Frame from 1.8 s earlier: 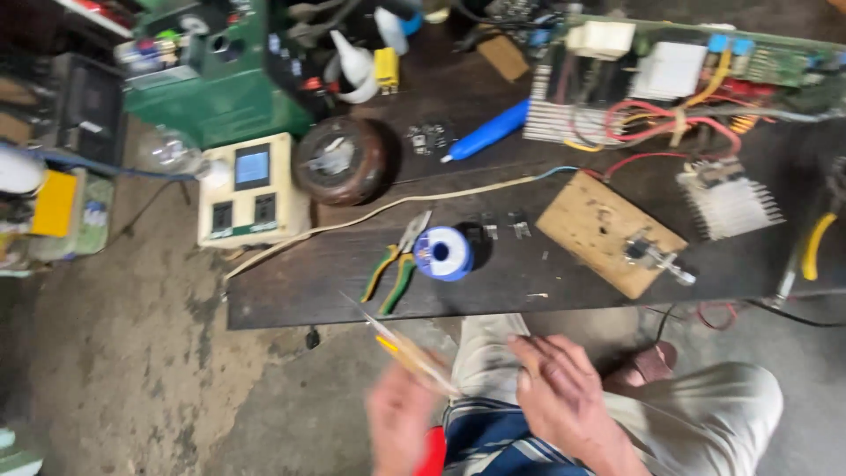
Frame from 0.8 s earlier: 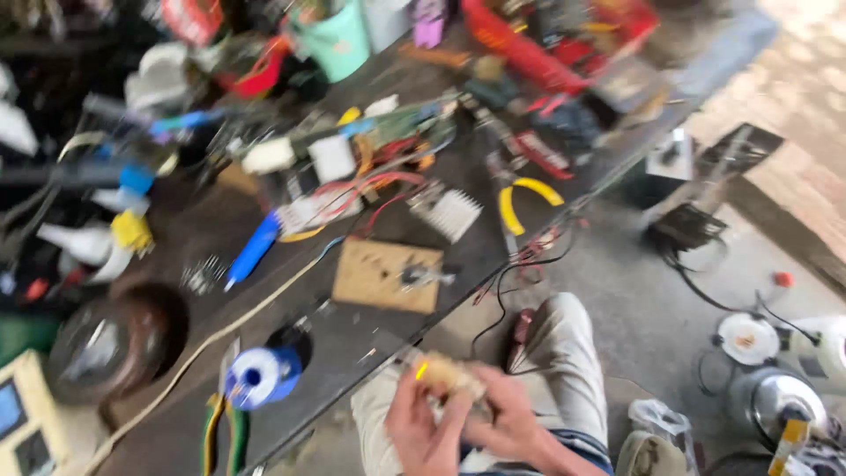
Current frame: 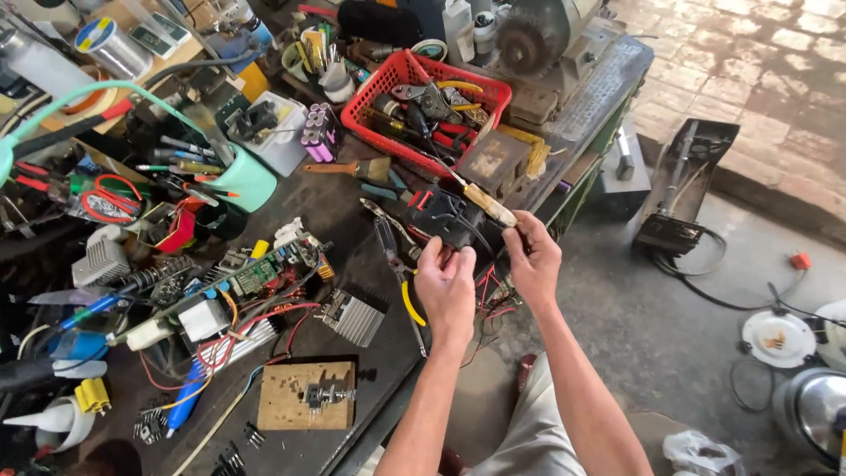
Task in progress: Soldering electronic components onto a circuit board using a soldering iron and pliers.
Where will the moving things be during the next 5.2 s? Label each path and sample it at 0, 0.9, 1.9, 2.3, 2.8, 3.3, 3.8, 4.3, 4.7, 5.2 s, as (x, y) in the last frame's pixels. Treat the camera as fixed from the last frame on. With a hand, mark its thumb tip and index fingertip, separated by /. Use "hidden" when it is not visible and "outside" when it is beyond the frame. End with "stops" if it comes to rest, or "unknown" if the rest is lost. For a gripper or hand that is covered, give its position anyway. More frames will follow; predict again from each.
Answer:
wooden-handled soldering iron: (486, 204) (461, 230) stops
yellow-handled cutting pliers: (406, 279) (406, 279) (406, 279) (406, 279) (431, 265) (416, 463) outside outside stops
left hand: (471, 249)/(440, 242) outside outside outside outside outside outside outside stops
right hand: (509, 229)/(515, 211) (495, 365)/(489, 379) (332, 475)/outside (392, 321)/(406, 300) (432, 286)/(431, 282) outside/(392, 465) outside outside outside outside

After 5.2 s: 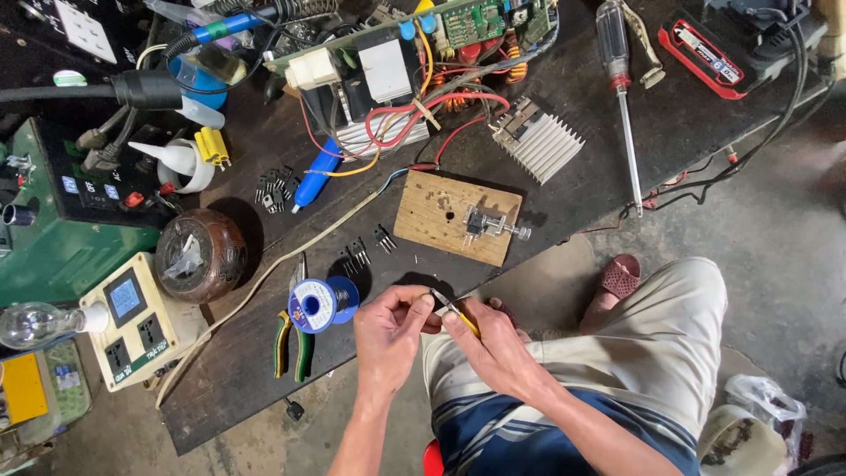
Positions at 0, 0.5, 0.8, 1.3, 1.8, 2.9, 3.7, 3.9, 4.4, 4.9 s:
small component with thin wire lead: (438, 308) (440, 306) (441, 306) hidden hidden (429, 283) (432, 282) stops
left hand: (430, 299)/(433, 296) (433, 295)/(435, 294) (432, 289)/(435, 293) (431, 289)/(435, 288) (432, 289)/(434, 288) (422, 288)/(428, 285) (429, 288)/(429, 284) stops

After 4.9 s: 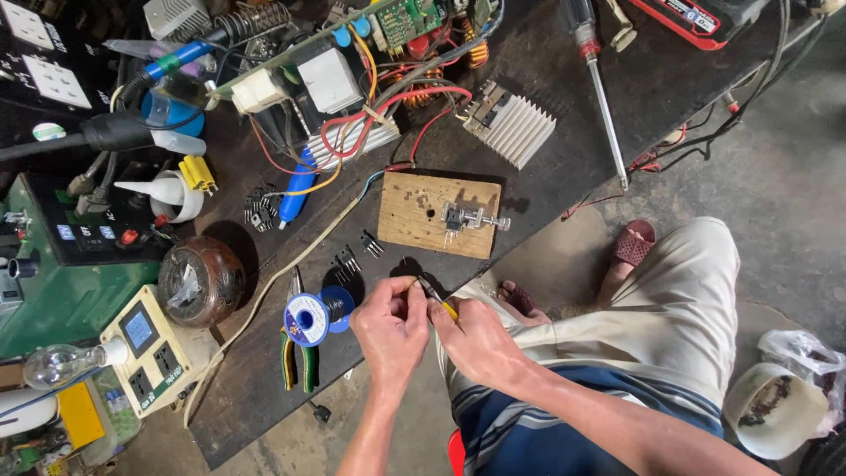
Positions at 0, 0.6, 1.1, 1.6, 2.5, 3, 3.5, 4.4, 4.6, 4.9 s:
yellow-handled cutting pliers: (442, 303) (443, 307) (558, 305) (615, 125) (516, 336) (522, 364) (534, 374) (532, 369) (532, 382) (502, 364)
small component with thin wire lead: (418, 280) (413, 293) (410, 314) (402, 306) (464, 347) (466, 367) (466, 386) (474, 376) (480, 362) (459, 359)
left hand: (414, 288)/(416, 288) (402, 297)/(409, 295) (410, 316)/(415, 310) (401, 308)/(408, 310) (462, 347)/(465, 345) (464, 368)/(470, 371) (464, 394)/(448, 399) (464, 381)/(469, 375) (469, 371)/(475, 364) (445, 361)/(452, 363)
right hand: (434, 304)/(464, 332) (429, 310)/(450, 350) (527, 311)/(523, 305) (596, 138)/(636, 111) (474, 352)/(489, 339) (474, 371)/(493, 363) (483, 383)/(505, 378) (487, 367)/(509, 370) (488, 361)/(507, 374) (468, 355)/(480, 347)

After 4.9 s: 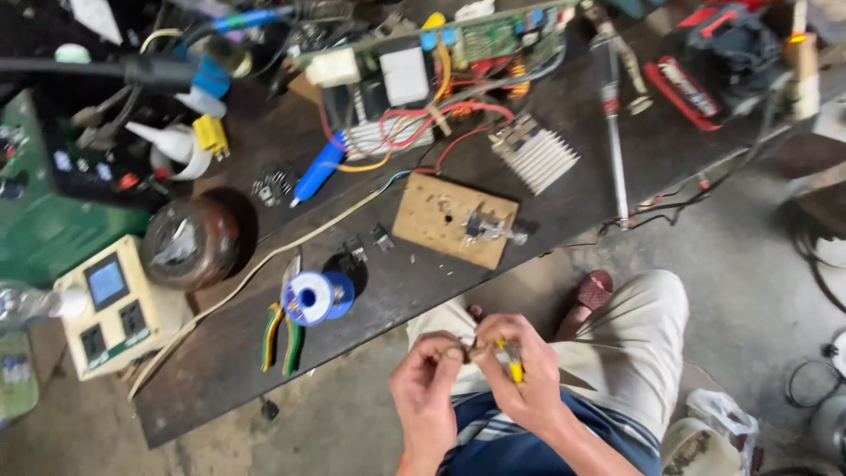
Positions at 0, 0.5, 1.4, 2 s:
yellow-handled cutting pliers: (509, 361) (466, 363) (467, 373) (466, 378)
small component with thin wire lead: (468, 352) (439, 345) (439, 361) (436, 372)
left hand: (456, 351)/(460, 355) (436, 351)/(439, 347) (440, 370)/(436, 362) (434, 378)/(433, 371)
right hand: (478, 348)/(489, 343) (451, 360)/(449, 342) (443, 373)/(445, 356) (448, 379)/(441, 342)

